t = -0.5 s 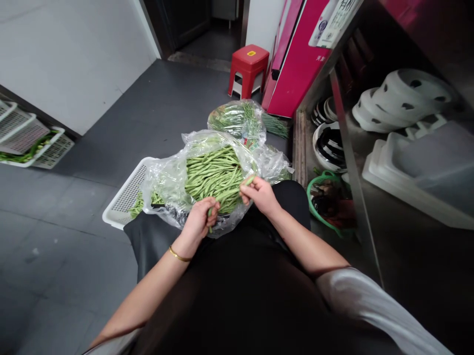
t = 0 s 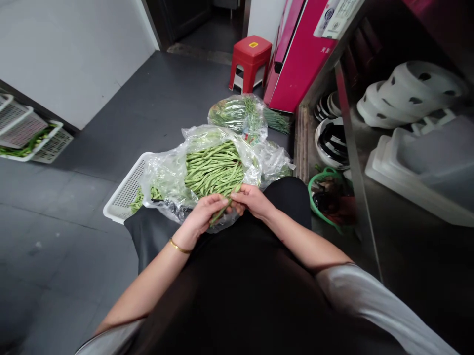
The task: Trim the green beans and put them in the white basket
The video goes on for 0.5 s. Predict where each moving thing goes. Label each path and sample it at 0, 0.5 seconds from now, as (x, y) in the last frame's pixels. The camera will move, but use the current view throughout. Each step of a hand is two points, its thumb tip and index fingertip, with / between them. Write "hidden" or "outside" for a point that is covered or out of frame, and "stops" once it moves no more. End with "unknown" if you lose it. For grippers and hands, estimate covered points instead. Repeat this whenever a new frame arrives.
long green bean: (227, 202) (221, 209)
right hand: (232, 195)/(235, 197) (228, 203)/(227, 207)

